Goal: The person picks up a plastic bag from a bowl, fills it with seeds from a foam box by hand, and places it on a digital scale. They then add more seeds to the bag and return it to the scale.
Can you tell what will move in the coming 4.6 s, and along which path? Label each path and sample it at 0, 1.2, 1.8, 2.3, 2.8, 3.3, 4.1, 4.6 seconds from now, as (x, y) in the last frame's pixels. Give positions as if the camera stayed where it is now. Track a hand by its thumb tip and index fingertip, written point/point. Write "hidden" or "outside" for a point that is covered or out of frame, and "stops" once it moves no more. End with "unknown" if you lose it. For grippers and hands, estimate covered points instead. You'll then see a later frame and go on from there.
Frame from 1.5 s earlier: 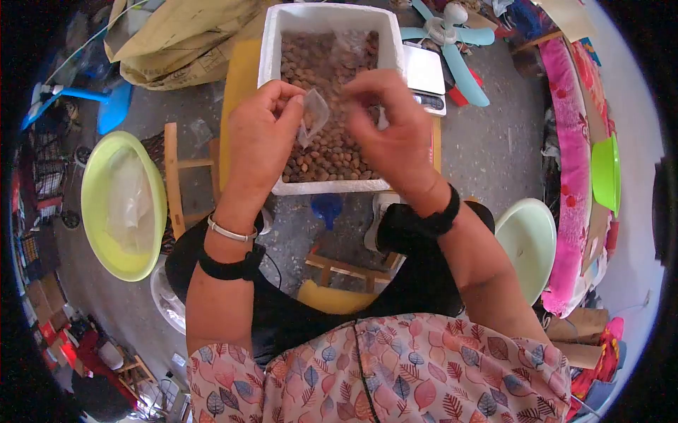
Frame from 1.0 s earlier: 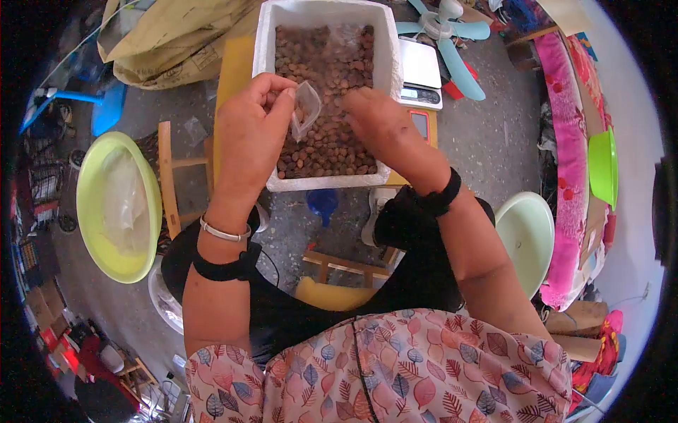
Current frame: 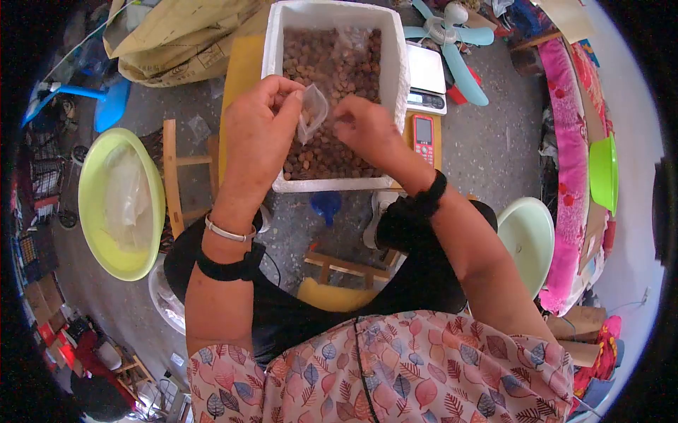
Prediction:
right hand: (342, 127)/(340, 116) (352, 139)/(350, 134) (353, 107)/(358, 97) (374, 97)/(374, 83) (356, 138)/(354, 131) (349, 113)/(347, 97) (368, 149)/(362, 146) (358, 149)/(352, 143)

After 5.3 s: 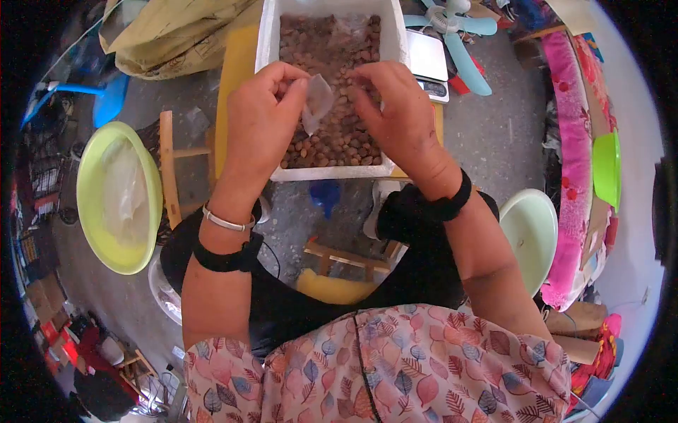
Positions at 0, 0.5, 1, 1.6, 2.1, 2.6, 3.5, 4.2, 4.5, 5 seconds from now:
small clear plastic bag: (317, 103) (299, 86) (294, 84) (298, 85) (306, 96) (305, 91) (305, 95) (316, 101) stops
left hand: (303, 82)/(302, 84) (282, 70)/(281, 69) (276, 69)/(278, 67) (279, 73)/(280, 72) (292, 78)/(293, 77) (289, 74)/(290, 73) (289, 75)/(291, 76) (301, 81)/(300, 80) stops
right hand: (357, 96)/(358, 79) (312, 147)/(305, 139) (290, 160)/(279, 144) (320, 151)/(309, 142) (346, 90)/(340, 68) (356, 96)/(357, 87) (321, 139)/(317, 132) (356, 91)/(358, 73) (361, 138)/(355, 134) (353, 148)/(345, 141)

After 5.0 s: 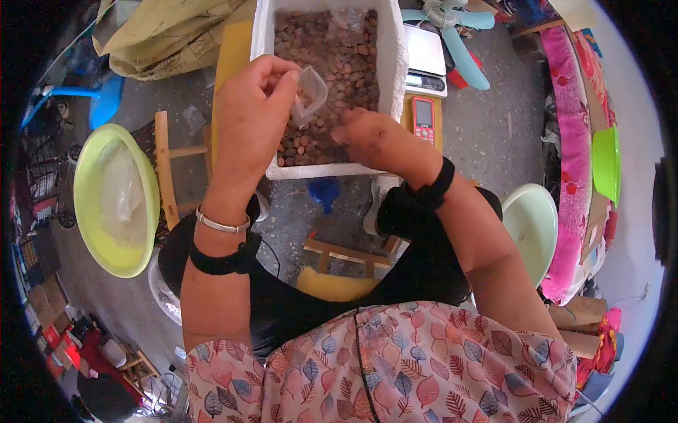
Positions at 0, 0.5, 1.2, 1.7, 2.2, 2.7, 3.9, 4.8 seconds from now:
right hand: (351, 144)/(343, 138) (335, 93)/(338, 72) (357, 140)/(354, 135) (355, 138)/(353, 135) (347, 121)/(345, 110) (336, 125)/(335, 115) (328, 99)/(334, 78) (310, 144)/(307, 133)

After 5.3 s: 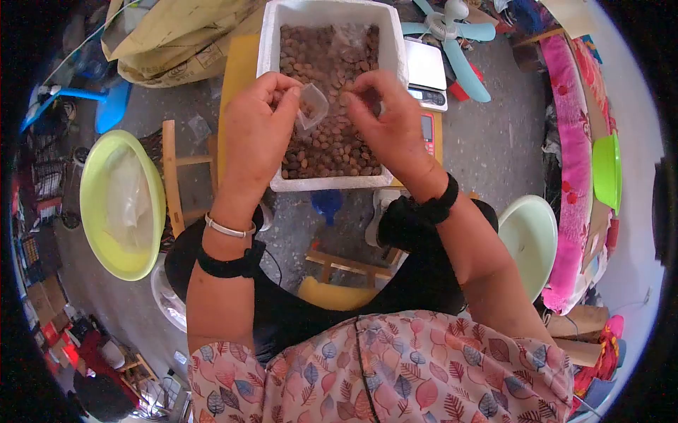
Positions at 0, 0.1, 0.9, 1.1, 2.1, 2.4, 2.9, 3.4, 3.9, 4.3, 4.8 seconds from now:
right hand: (345, 103)/(354, 93) (342, 102)/(350, 87) (335, 161)/(326, 151) (333, 161)/(326, 152) (357, 146)/(354, 138) (356, 153)/(356, 150) (355, 156)/(360, 157) (355, 127)/(353, 111) (352, 114)/(352, 103) (344, 104)/(347, 88) (360, 103)/(356, 94)

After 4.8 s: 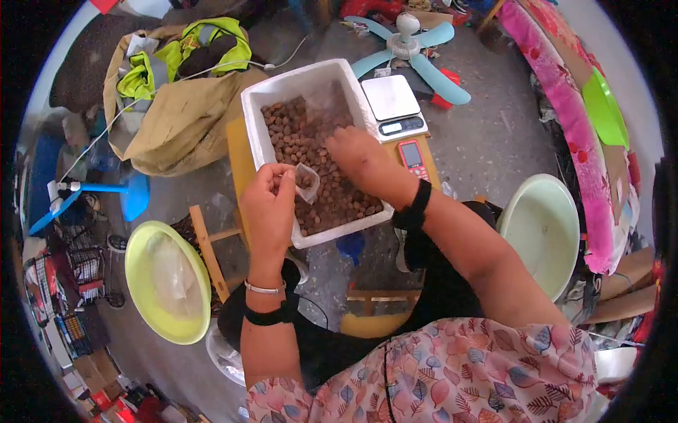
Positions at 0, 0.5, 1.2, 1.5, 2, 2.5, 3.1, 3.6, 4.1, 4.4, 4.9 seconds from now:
small clear plastic bag: (306, 183) (306, 184) (307, 182) (287, 174) (289, 179) (301, 182) (280, 174) (288, 177) (282, 169) (278, 173) (285, 176)
left hand: (289, 172)/(290, 171) (290, 174)/(292, 175) (289, 169)/(291, 170) (270, 165)/(272, 165) (271, 169)/(274, 168) (286, 169)/(287, 169) (261, 164)/(263, 161) (271, 166)/(273, 165) (263, 160)/(266, 159) (258, 163)/(261, 161) (267, 165)/(268, 164)
right hand: (341, 159)/(336, 153) (337, 160)/(335, 154) (332, 149)/(331, 135) (339, 169)/(333, 163) (336, 168)/(329, 162) (306, 176)/(306, 162) (307, 203)/(303, 192) (311, 166)/(313, 149) (321, 183)/(317, 174) (304, 192)/(300, 187) (314, 150)/(314, 140)

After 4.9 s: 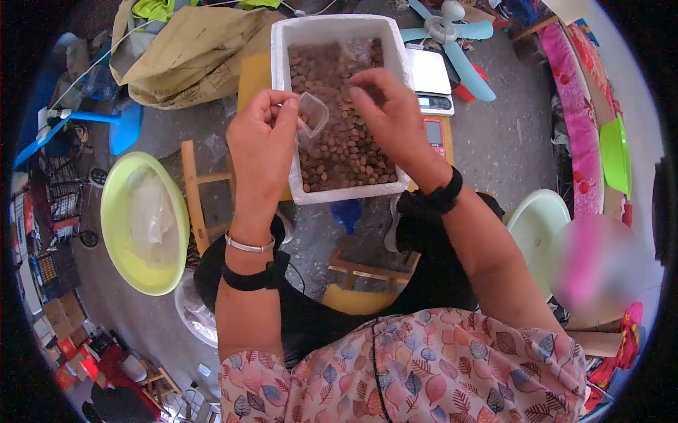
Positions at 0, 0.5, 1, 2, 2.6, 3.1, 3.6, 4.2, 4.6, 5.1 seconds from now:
small clear plastic bag: (311, 116) (324, 119) (308, 112) (325, 123) (350, 126) (365, 134) (367, 134) (371, 134) (375, 131) (376, 131)
left hand: (294, 98)/(294, 99) (308, 101)/(308, 102) (290, 98)/(292, 99) (312, 105)/(312, 104) (342, 125)/(328, 129) (352, 129)/(347, 130) (337, 134)/(333, 128) (322, 154)/(327, 145) (353, 132)/(351, 125) (337, 129)/(337, 120)
right hand: (351, 96)/(352, 86) (361, 114)/(364, 104) (313, 164)/(307, 153) (342, 125)/(343, 106) (359, 111)/(366, 105) (378, 122)/(379, 117) (376, 127)/(387, 130) (381, 128)/(390, 131) (384, 123)/(392, 128) (385, 122)/(394, 126)

